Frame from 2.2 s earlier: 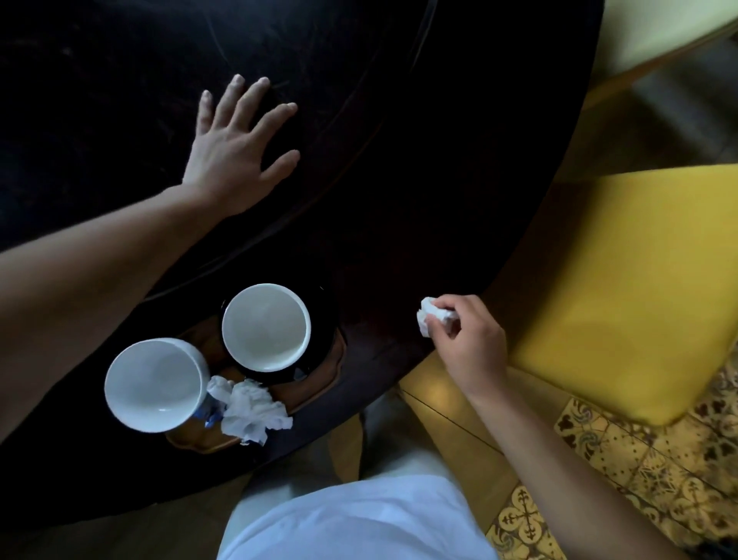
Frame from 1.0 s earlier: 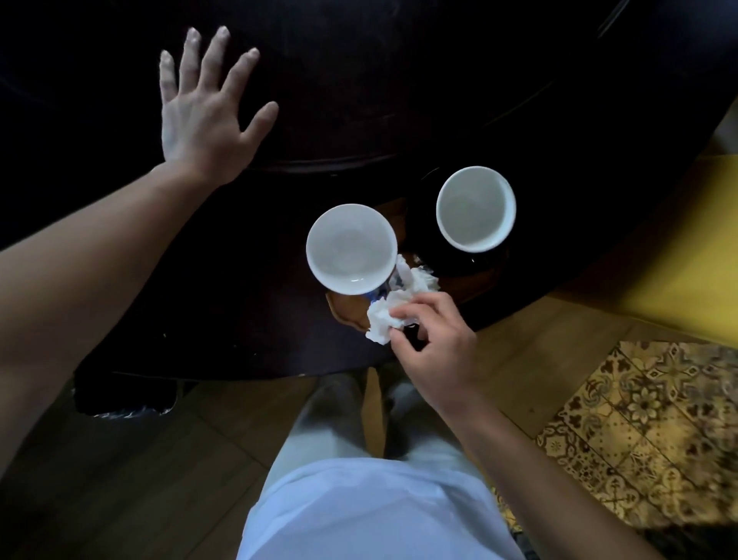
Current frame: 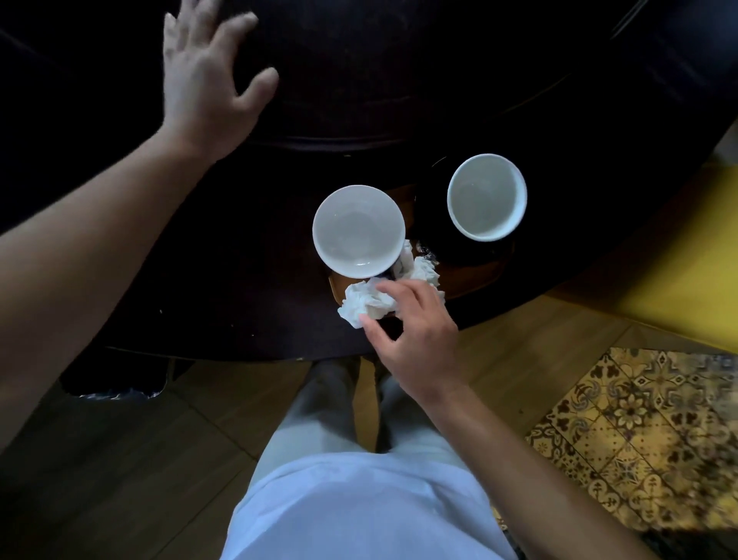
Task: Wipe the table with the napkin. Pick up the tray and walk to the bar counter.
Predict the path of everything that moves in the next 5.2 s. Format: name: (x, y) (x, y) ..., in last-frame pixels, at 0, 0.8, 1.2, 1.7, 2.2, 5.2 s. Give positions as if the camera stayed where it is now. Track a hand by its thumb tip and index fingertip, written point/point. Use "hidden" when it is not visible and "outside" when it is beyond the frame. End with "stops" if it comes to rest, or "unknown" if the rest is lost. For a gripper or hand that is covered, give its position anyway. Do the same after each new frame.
crumpled white napkin: (366, 303) (369, 299) (369, 299) (372, 297) (372, 293) outside
wooden tray with dishes: (417, 245) (420, 249) (414, 248) (422, 246) (423, 244) outside
left hand: (272, 70)/(246, 20) (348, 299)/(303, 264) (340, 295)/(310, 260) (338, 293)/(317, 262) (347, 291)/(322, 251) outside
right hand: (370, 312)/(383, 286) (489, 262)/(514, 221) (490, 267)/(510, 223) (500, 268)/(513, 217) (487, 280)/(504, 220) outside

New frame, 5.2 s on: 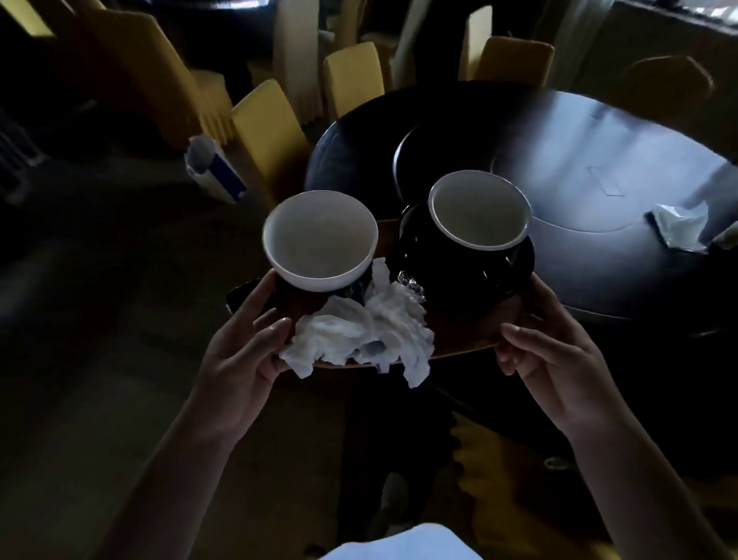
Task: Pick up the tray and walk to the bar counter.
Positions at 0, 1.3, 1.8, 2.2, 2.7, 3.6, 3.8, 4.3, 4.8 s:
crumpled white napkin: (329, 335) outside hidden hidden hidden hidden hidden hidden hidden
wooden tray with dishes: (398, 294) outside hidden hidden hidden hidden hidden hidden hidden
left hand: (288, 331)/(288, 275) outside unknown
right hand: (502, 337)/(507, 270) outside unknown

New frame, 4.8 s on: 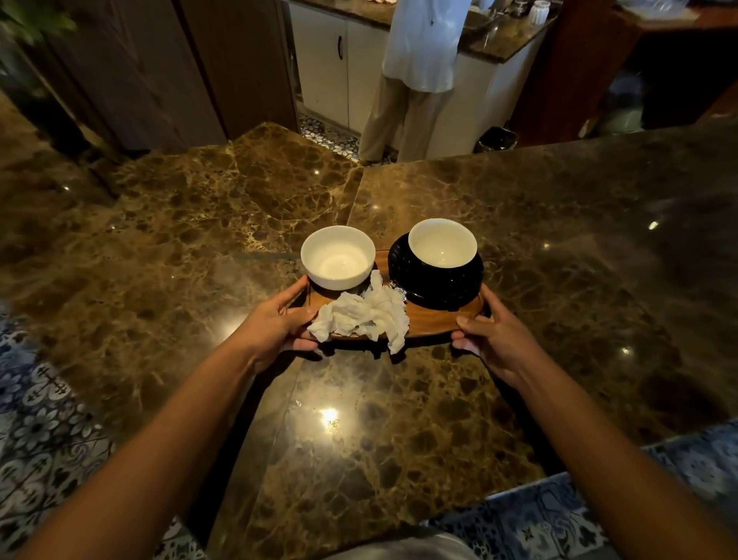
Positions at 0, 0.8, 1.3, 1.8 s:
left hand: (315, 314)/(306, 281) (314, 310)/(306, 273) (313, 314)/(304, 276) (302, 313)/(297, 305)
right hand: (454, 324)/(470, 284) (446, 324)/(471, 286) (448, 328)/(472, 287) (467, 325)/(473, 317)

